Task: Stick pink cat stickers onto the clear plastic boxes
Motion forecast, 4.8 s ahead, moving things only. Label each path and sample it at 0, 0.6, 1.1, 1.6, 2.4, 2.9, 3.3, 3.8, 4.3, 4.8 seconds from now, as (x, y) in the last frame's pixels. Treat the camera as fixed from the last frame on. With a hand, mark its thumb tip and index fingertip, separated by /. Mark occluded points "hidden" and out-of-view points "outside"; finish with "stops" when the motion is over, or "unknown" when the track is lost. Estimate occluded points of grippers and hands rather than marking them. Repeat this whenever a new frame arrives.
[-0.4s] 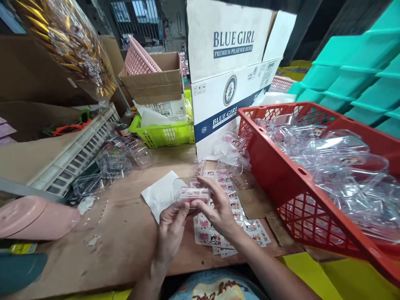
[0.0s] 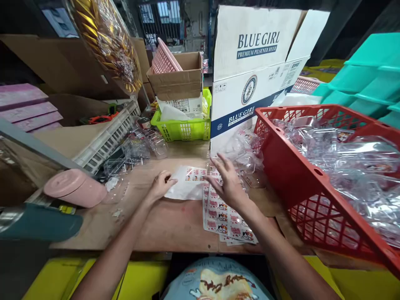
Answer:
white sticker backing sheet: (186, 183) (174, 184) (180, 183) (133, 205) stops
clear plastic box: hidden hidden hidden hidden (126, 194) (136, 184) (182, 190) (193, 188) stops
pink cat sticker: hidden (195, 177) (196, 183) (201, 177) (192, 181) (193, 188) stops
left hand: (180, 180)/(176, 179) (177, 185)/(174, 176) (189, 190)/(182, 178) (191, 180)/(194, 181) (127, 190)/(123, 186) (149, 190)/(142, 180) (181, 188)/(183, 186) (198, 197)/(197, 190) stops
right hand: (209, 173)/(212, 153) (199, 177)/(201, 177) (194, 185)/(194, 188) (209, 182)/(207, 181) (196, 194)/(192, 187) (198, 198)/(194, 192) (203, 195)/(203, 200) stops

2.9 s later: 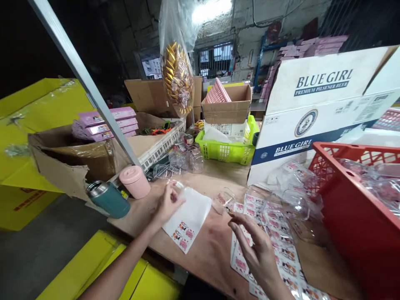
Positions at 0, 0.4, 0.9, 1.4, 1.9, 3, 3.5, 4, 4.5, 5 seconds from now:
white sticker backing sheet: (188, 218) (188, 218) (188, 218) (188, 218) (188, 218) (188, 218) (188, 218) (53, 281) (124, 286) (202, 279)
clear plastic box: (176, 190) (217, 210) (229, 212) (228, 211) (229, 211) (226, 213) hidden hidden hidden hidden
left hand: (185, 199)/(181, 188) (216, 208)/(218, 206) (233, 223)/(233, 215) (232, 221)/(232, 213) (232, 221)/(233, 215) (224, 212)/(226, 211) (127, 255)/(122, 243) (89, 277)/(83, 267) (121, 270)/(134, 264) (205, 239)/(205, 239)
right hand: (234, 225)/(230, 216) (240, 223)/(239, 229) (239, 221)/(237, 229) (237, 220)/(238, 229) (238, 221)/(237, 229) (235, 222)/(245, 231) unknown

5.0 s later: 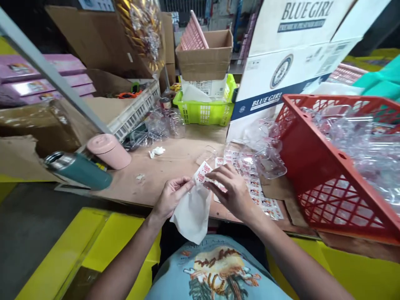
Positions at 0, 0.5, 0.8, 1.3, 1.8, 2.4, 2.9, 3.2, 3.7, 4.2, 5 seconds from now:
white sticker backing sheet: (195, 208) (213, 192) (187, 151) stops
clear plastic box: hidden hidden hidden hidden hidden hidden (158, 128) (166, 133) (220, 153) (212, 158) (219, 161)
pink cat sticker: (204, 172) (258, 153) (232, 155) (232, 162) (211, 161) (230, 150) (214, 141) (218, 134) (240, 123) (230, 137) (219, 161)
clear plastic box: hidden hidden hidden hidden hidden hidden hidden (177, 142) (184, 150) (190, 146) (190, 146)
left hand: (195, 183)/(195, 184) (212, 171)/(213, 170) (223, 155)/(239, 164) (225, 157)/(222, 156) (210, 162)/(210, 157) (179, 145)/(172, 134) (163, 135)/(160, 125) (165, 132)/(165, 128) (182, 143)/(184, 139) (210, 156)/(213, 153) (223, 167)/(223, 161)
right hand: (208, 181)/(205, 176) (268, 153)/(260, 156) (235, 167)/(233, 160) (235, 167)/(234, 161) (217, 162)/(213, 159) (229, 167)/(230, 153) (221, 166)/(220, 150) (218, 160)/(221, 142) (213, 170)/(233, 129) (230, 167)/(232, 136) (237, 181)/(227, 172)

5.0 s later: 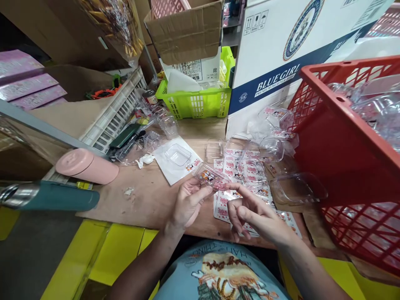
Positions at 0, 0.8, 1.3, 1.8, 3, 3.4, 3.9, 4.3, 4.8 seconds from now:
clear plastic box: (212, 178) (212, 179) (195, 175) (210, 168) (218, 185) stops
pink cat sticker: (211, 178) (224, 166) (246, 168) (245, 183) (222, 189) (220, 187) stops
left hand: (217, 187)/(217, 177) (216, 172)/(216, 165) (202, 179)/(197, 164) (222, 156)/(207, 166) (220, 193)/(222, 189) stops
right hand: (236, 210)/(223, 191) (229, 188)/(245, 149) (255, 173)/(254, 175) (251, 191)/(250, 190) (233, 190)/(234, 194) (229, 191)/(232, 194) (228, 190)/(232, 195) stops

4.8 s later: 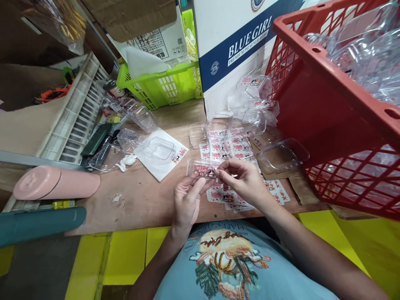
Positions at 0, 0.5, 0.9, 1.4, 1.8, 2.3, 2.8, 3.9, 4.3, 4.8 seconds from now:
white sticker backing sheet: (161, 154) (161, 154) (161, 154) (161, 154) (161, 154) (161, 154) (161, 154) (191, 166) (197, 176) (198, 184)
pink cat sticker: (179, 155) (179, 155) (179, 155) (179, 155) (179, 155) hidden hidden (206, 153) (206, 142) (195, 143)
left hand: (206, 178)/(207, 174) (206, 178)/(206, 175) (206, 178)/(207, 173) (210, 181)/(210, 173) (185, 156)/(206, 167) (187, 161)/(188, 156) (196, 168)/(195, 159) (189, 160)/(184, 143) (187, 144)/(188, 135) (197, 159)/(200, 152)
right hand: (215, 172)/(219, 177) (215, 172)/(219, 177) (214, 172)/(218, 175) (217, 172)/(217, 148) (220, 171)/(222, 137) (222, 161)/(214, 147) (222, 194)/(211, 183) (201, 155)/(206, 163) (205, 142)/(215, 153) (198, 156)/(190, 152)

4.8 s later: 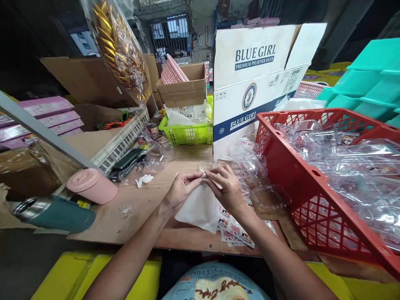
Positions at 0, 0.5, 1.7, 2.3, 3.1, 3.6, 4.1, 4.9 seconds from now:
white sticker backing sheet: (201, 205) (197, 174) hidden (246, 129) stops
clear plastic box: hidden hidden hidden (185, 178) (185, 178) (185, 199) (189, 180) (194, 187)
pink cat sticker: (204, 172) (280, 187) (277, 207) (235, 220) (197, 186) (199, 170) (196, 176) (192, 185)
left hand: (205, 179)/(208, 177) (206, 153)/(207, 152) unknown
right hand: (206, 178)/(201, 175) (282, 185)/(275, 189) (284, 207)/(279, 206) (234, 224)/(239, 216) (204, 190)/(198, 181) (204, 201)/(203, 171) unknown

